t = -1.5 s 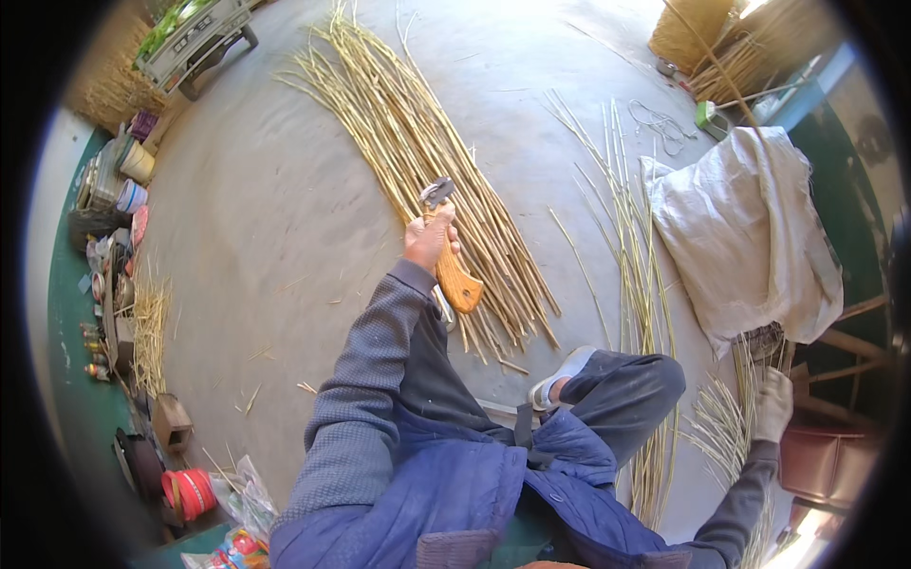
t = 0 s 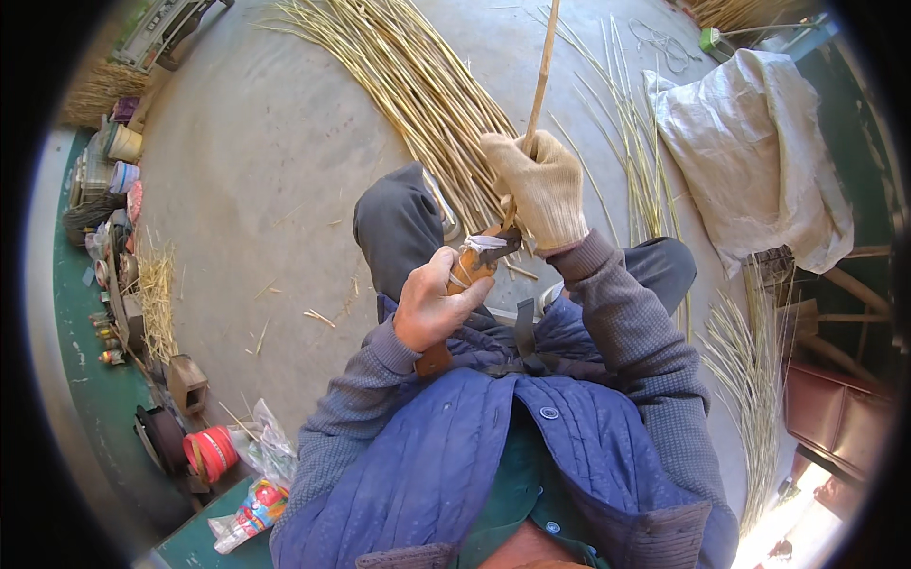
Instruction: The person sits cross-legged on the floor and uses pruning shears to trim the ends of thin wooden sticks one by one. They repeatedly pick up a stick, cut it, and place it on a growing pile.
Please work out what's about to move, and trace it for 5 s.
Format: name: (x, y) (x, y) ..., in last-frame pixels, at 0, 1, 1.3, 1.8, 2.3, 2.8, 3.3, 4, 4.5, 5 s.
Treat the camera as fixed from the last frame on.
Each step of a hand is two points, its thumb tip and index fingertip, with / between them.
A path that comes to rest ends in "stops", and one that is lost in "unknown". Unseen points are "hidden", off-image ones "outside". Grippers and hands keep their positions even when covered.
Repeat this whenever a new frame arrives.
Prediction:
wooden-handled cutting tool: (467, 270) (486, 275) (492, 280) (510, 230) (523, 166) (460, 80) (539, 155) (516, 143) (427, 101) (549, 179)
thin wooden stick: (545, 68) (568, 55) (579, 45) (615, 18) (568, 18) (502, 95) (564, 106) (593, 190) (591, 272) (626, 235)
left hand: (490, 288)/(468, 272) (498, 296)/(475, 276) (498, 302)/(471, 283) (524, 250)/(503, 229) (558, 166)/(546, 155) (469, 28)/(469, 33) (559, 110)/(555, 116) (535, 95)/(532, 105) (432, 58)/(432, 66) (567, 134)/(566, 139)
right hand: (490, 137)/(503, 158) (566, 83)/(522, 102) (591, 36)/(543, 45) (618, 32)/(570, 45) (609, 142)/(605, 123) (615, 314)/(614, 304) (625, 226)/(617, 224) (649, 311)/(643, 299) (644, 392)/(644, 392) (635, 265)/(637, 260)

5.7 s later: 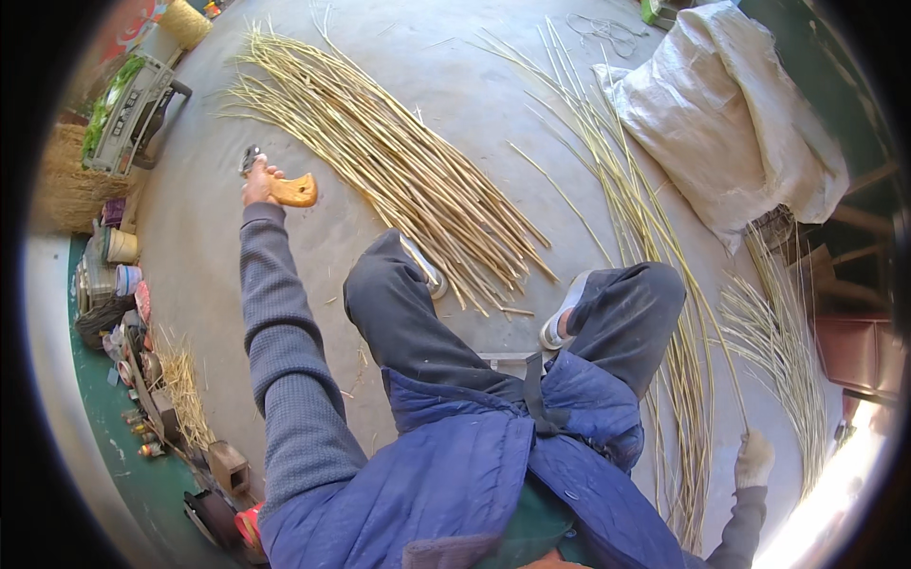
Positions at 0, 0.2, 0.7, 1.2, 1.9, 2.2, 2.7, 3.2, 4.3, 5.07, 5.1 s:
wooden-handled cutting tool: (273, 185) (313, 181) (393, 193) (403, 204) (477, 235) (446, 222) (377, 201) (393, 210) (410, 213) stops
thin wooden stick: (697, 284) (675, 262) (691, 321) (675, 298) hidden hidden hidden hidden hidden hidden hidden
thin wooden stick: hidden hidden hidden hidden hidden hidden (441, 111) (437, 113) (431, 110) (291, 120) (299, 122)
left hand: (264, 154)/(265, 160) (305, 145)/(309, 148) (415, 159)/(418, 163) (421, 172)/(427, 173) (503, 249)/(488, 234) (466, 226)/(455, 222) (391, 192)/(378, 203) (410, 210)/(398, 202) (425, 212)/(410, 199) (415, 179)/(408, 188) (415, 181)/(409, 189)
right hand: (747, 441)/(746, 437) (745, 426)/(741, 425) (685, 354)/(684, 353) (669, 323)/(667, 323) (515, 205)/(511, 205) (526, 178)/(503, 194) (526, 217)/(533, 212) (518, 227)/(527, 225) (533, 227)/(537, 227) (530, 223)/(510, 243) (521, 214)/(501, 237)

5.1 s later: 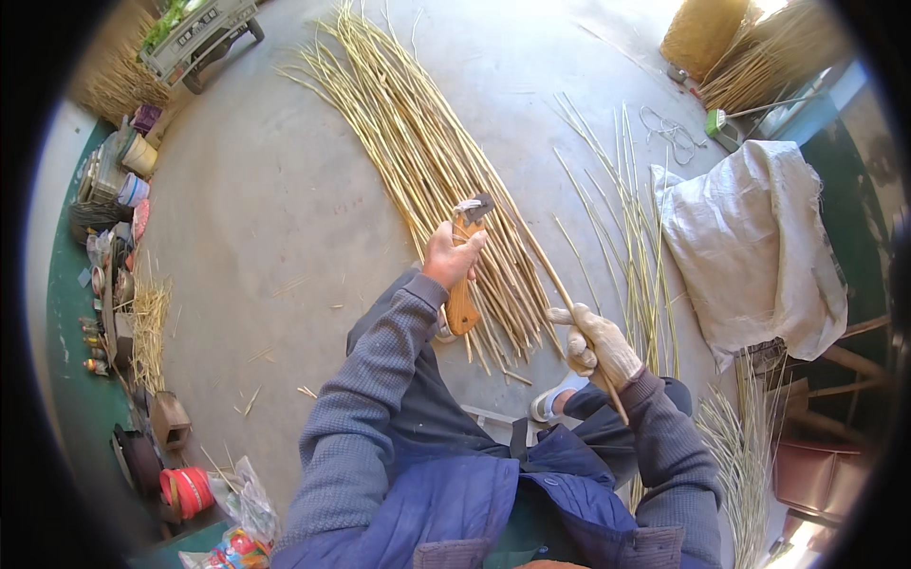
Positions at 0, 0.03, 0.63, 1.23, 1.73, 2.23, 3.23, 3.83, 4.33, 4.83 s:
wooden-handled cutting tool: (463, 259) (459, 260) (481, 342) (479, 447) (482, 436) (480, 448) (485, 437) (491, 362) (500, 254) (515, 275)
thin wooden stick: (491, 174) (487, 175) (626, 320) (563, 173) (579, 177) (584, 193) (597, 230) (574, 170) (628, 312) (744, 455)
left hand: (480, 232)/(469, 237) (479, 233)/(468, 238) (514, 325)/(505, 323) (505, 465)/(502, 444) (500, 453)/(485, 435) (498, 466)/(482, 446) (498, 455)/(475, 437) (522, 375)/(505, 357) (528, 195)/(520, 207) (543, 222)/(538, 227)
right hand: (584, 316)/(558, 327) (579, 305)/(551, 319) (627, 386)/(607, 402) (566, 243)/(529, 243) (572, 261)/(530, 252) (573, 281)/(536, 272) (559, 338)/(528, 326) (608, 250)/(598, 216) (587, 393)/(590, 380) (622, 450)/(620, 427)

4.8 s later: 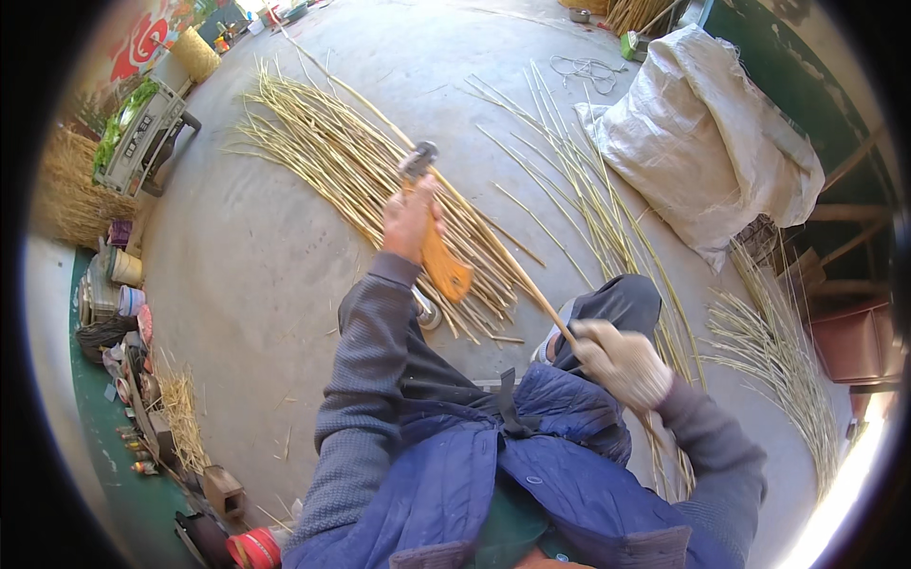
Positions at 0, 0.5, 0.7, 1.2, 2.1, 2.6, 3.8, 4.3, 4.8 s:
wooden-handled cutting tool: (430, 230) (491, 271) (399, 218) (458, 241) (481, 248) (418, 216) (253, 203) (388, 226) (378, 230)
thin wooden stick: (470, 213) (511, 224) (514, 293) (575, 306) (565, 273) (571, 319) (634, 292) (673, 335) (661, 340)
left hand: (434, 178)/(435, 185) (507, 224)/(504, 236) (395, 168)/(399, 178) (464, 190)/(464, 203) (485, 198)/(485, 208) (411, 168)/(413, 175) (244, 167)/(245, 177) (402, 192)/(404, 197) (394, 206)/(398, 207)
right hand: (583, 356)/(577, 336) (525, 267)/(519, 269) (562, 358)/(557, 353) (605, 350)/(603, 339) (587, 305)/(584, 298) (661, 430)/(660, 418) (698, 423)/(696, 417) (673, 357)/(674, 352) (634, 353)/(632, 354)

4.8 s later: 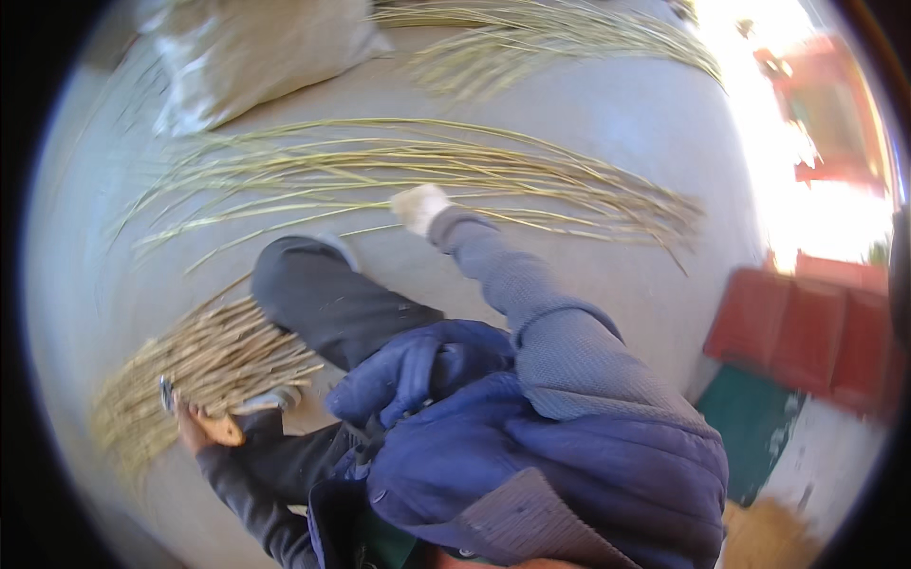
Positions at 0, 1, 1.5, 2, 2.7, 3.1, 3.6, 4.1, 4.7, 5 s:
wooden-handled cutting tool: (196, 417) (201, 444) (203, 444) (213, 436) (296, 486) (291, 482) (303, 469) (293, 473) (232, 490) (205, 487)
thin wooden stick: (199, 309) (186, 304) (172, 316) (128, 399) (105, 391) (106, 390) (104, 378) (70, 343) (76, 357) (76, 399)
left hand: (177, 397)/(181, 387) (191, 435)/(203, 433) (190, 432)/(203, 427) (185, 421)/(194, 420) (305, 484)/(289, 466) (299, 478)/(288, 472) (319, 464)/(303, 474) (310, 471)/(297, 481) (243, 484)/(235, 490) (196, 477)/(186, 470)
right hand: (406, 211)/(407, 212) (257, 254)/(261, 250) (252, 262)/(254, 260) (189, 363)/(212, 365) (162, 473)/(173, 466) (181, 492)/(184, 477) (202, 493)/(205, 478) (105, 455)/(131, 475) unknown

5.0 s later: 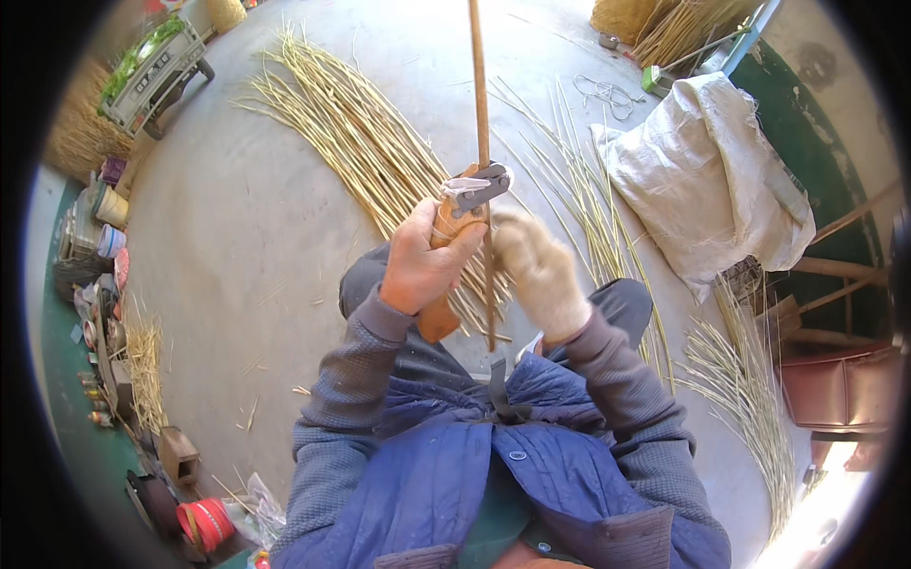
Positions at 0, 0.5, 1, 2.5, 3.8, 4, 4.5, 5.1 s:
wooden-handled cutting tool: (450, 235) (349, 152) (475, 233) (496, 264) (360, 162) (298, 141) (211, 154) (390, 206)
thin wooden stick: (478, 71) (399, 141) (458, 138) (526, 240) (550, 332) (544, 341) (619, 280) (625, 342)
left hand: (477, 229)/(465, 213) (343, 99)/(352, 108) (478, 182)/(478, 188) (511, 222)/(507, 231) (359, 120)/(358, 131) (299, 102)/(298, 112) (211, 117)/(208, 128) (411, 179)/(413, 181)
right hand: (504, 235)/(495, 216) (568, 353)/(566, 343) (535, 260)/(536, 252) (560, 323)/(561, 308) (617, 427)/(617, 420) (641, 453)/(640, 449) (674, 449)/(672, 441) (626, 337)/(625, 337)

